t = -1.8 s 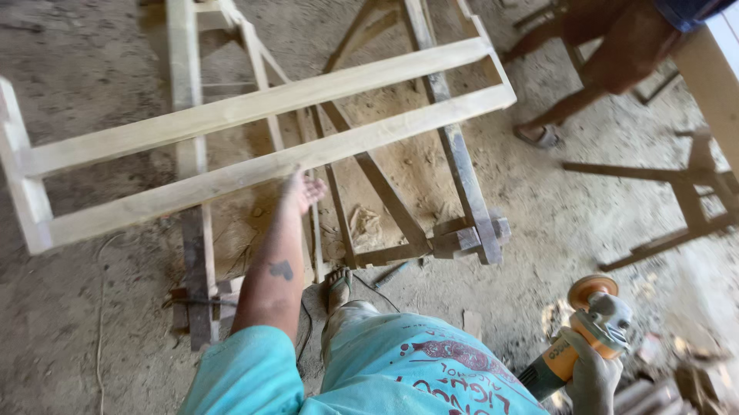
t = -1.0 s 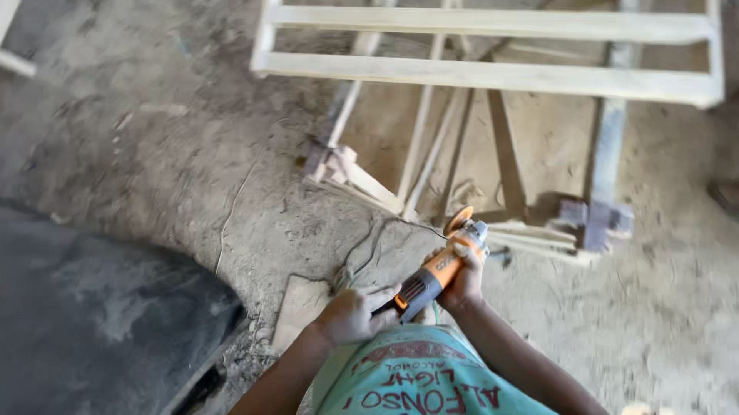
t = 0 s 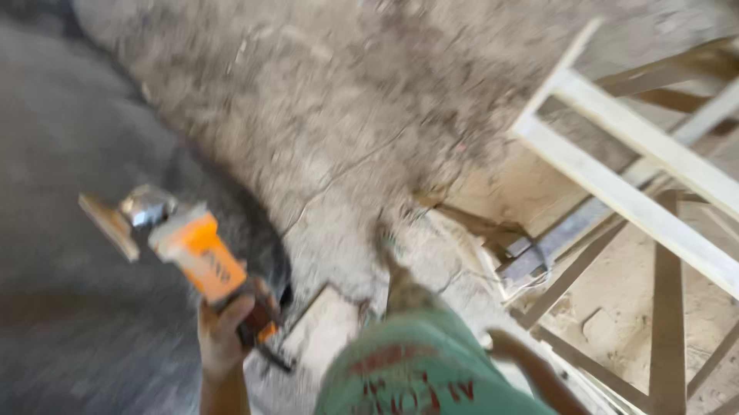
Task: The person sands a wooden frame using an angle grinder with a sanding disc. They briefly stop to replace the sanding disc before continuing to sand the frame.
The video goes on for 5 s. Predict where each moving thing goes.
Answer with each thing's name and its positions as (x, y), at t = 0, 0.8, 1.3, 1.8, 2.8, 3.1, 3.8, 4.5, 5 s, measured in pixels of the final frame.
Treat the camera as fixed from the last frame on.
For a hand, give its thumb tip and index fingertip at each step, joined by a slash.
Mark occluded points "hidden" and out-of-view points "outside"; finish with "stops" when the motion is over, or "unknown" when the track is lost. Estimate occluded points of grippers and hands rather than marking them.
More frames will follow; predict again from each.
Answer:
orange angle grinder: (208, 263) (131, 46) outside outside outside outside outside outside outside
left hand: (246, 304)/(242, 270) (155, 59)/(149, 63) outside outside outside outside outside outside outside
right hand: (476, 332)/(474, 315) (207, 52)/(199, 49) outside outside outside outside outside outside outside

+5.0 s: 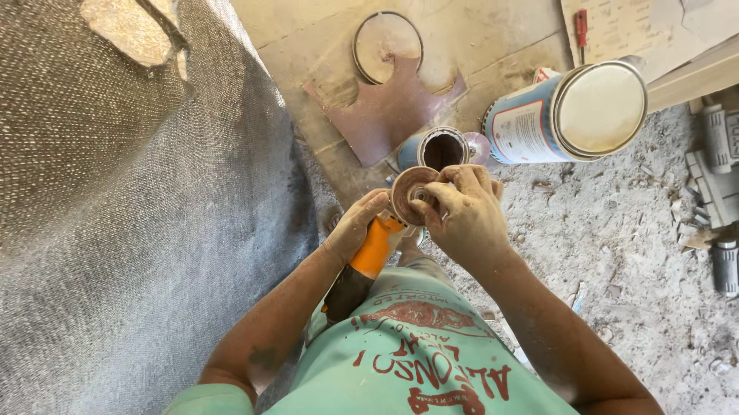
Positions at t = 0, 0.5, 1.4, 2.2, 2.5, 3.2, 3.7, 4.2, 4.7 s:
orange angle grinder: (373, 250) (370, 254) (375, 258) (422, 260) (456, 268) (429, 271) (394, 275) (398, 273) (416, 279)
maroon sanding disc: (477, 148) (477, 148) (477, 148) (477, 148) (477, 148) (477, 148) (517, 168) (453, 225) (490, 254)
metal lock nut: (420, 196) (420, 197) (429, 203) (479, 204) (516, 213) hidden hidden hidden (493, 254)
left hand: (382, 194)/(402, 196) (390, 202)/(400, 196) (396, 205)/(404, 200) (440, 206)/(444, 209) (477, 224)/(468, 214) (439, 236)/(435, 217) (415, 245)/(409, 219) (432, 258)/(431, 219) (453, 275)/(460, 240)
right hand: (421, 207)/(424, 193) (420, 207)/(424, 193) (429, 213)/(433, 197) (480, 215)/(484, 198) (516, 222)/(512, 201) (494, 166)/(494, 170) (534, 185)/(535, 193) (475, 230)/(490, 212) (499, 262)/(500, 259)

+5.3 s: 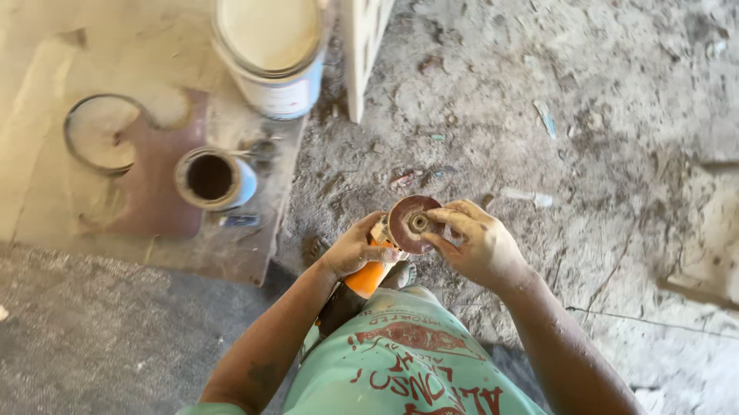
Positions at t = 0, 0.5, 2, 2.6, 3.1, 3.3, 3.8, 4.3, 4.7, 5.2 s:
orange angle grinder: (367, 274) (516, 274) outside outside outside outside outside outside outside outside
maroon sanding disc: (416, 224) (585, 250) outside outside outside outside outside outside outside outside
metal lock nut: (419, 221) (586, 251) hidden outside hidden hidden hidden hidden hidden hidden
left hand: (394, 256)/(398, 220) (550, 268)/(549, 236) outside outside outside outside outside outside outside outside
right hand: (427, 236)/(429, 213) (598, 265)/(590, 255) outside outside outside outside outside outside outside outside

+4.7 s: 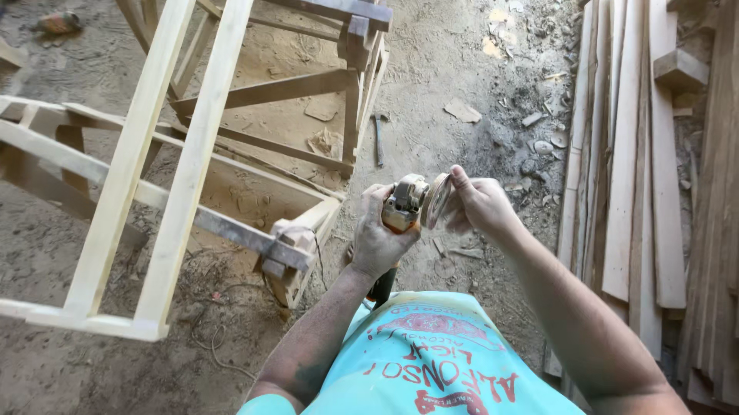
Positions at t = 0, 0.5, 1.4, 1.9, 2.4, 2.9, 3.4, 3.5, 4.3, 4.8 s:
orange angle grinder: (396, 231) (339, 127) (365, 20) outside outside outside outside outside outside outside
maroon sanding disc: (438, 201) (363, 78) outside outside outside outside outside outside outside outside
left hand: (421, 226)/(396, 188) (362, 117)/(331, 75) outside outside outside outside outside outside outside (346, 27)/(321, 15)
right hand: (449, 176)/(443, 194) (367, 95)/(375, 54) outside outside outside outside outside outside outside outside

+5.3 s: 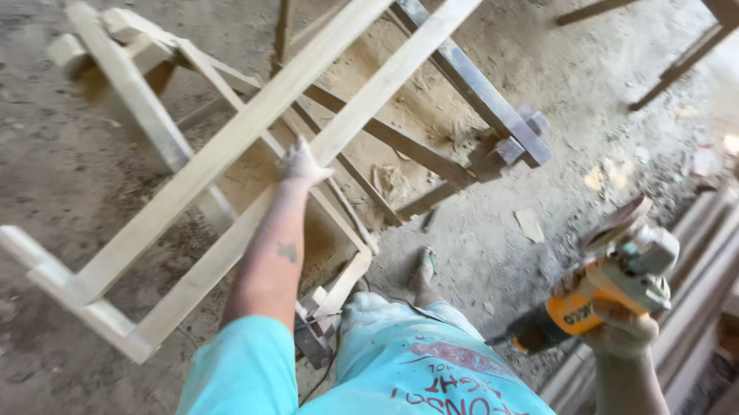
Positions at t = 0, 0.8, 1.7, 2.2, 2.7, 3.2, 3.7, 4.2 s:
orange angle grinder: (583, 307) (606, 279) (400, 280) (424, 241) (424, 230) (253, 375) (249, 394) (237, 406)
pale wooden frame: (294, 127) (408, 193) (375, 218) (356, 211) (358, 202) (292, 253) (264, 286) (259, 281)
maroon sanding disc: (618, 222) (618, 202) (350, 272) (385, 219) (389, 204) (220, 347) (214, 371) (203, 380)
left hand: (335, 171)/(299, 129) (454, 256)/(439, 234) (371, 351)/(345, 337) (219, 374)/(171, 383) (194, 380)/(193, 375) (153, 388)/(200, 373) (146, 395)/(201, 376) (146, 399)/(204, 375)
right hand: (601, 310)/(587, 271) (617, 269)/(607, 243) (391, 299)/(392, 285) (408, 249)/(411, 238) (401, 231)/(407, 220) (241, 388)/(251, 374) (236, 408)/(245, 391) outside/(237, 406)

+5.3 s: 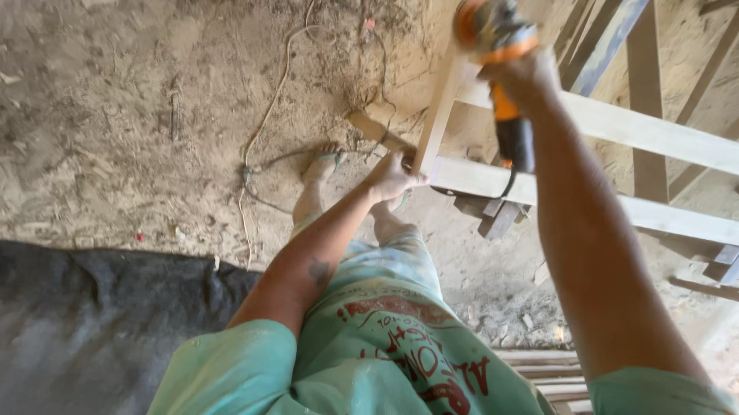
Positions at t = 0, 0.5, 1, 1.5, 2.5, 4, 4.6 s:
orange angle grinder: (508, 75) (568, 155) (576, 151) (528, 142) outside outside (724, 171)
pale wooden frame: (624, 171) (661, 171) (657, 170) (673, 179) (692, 180) (725, 184) (695, 178)
maroon sanding disc: (471, 23) (560, 100) (579, 102) (520, 85) outside outside (725, 135)
left hand: (427, 181)/(422, 165) (428, 178)/(429, 164) (427, 183)/(428, 158) (426, 188)/(430, 172) (412, 174)/(404, 149) (678, 166)/(685, 126) (665, 163)/(669, 140)
right hand: (480, 79)/(490, 70) (554, 154)/(563, 152) (545, 143)/(554, 142) (505, 137)/(515, 133) outside outside (713, 179)/(713, 171)

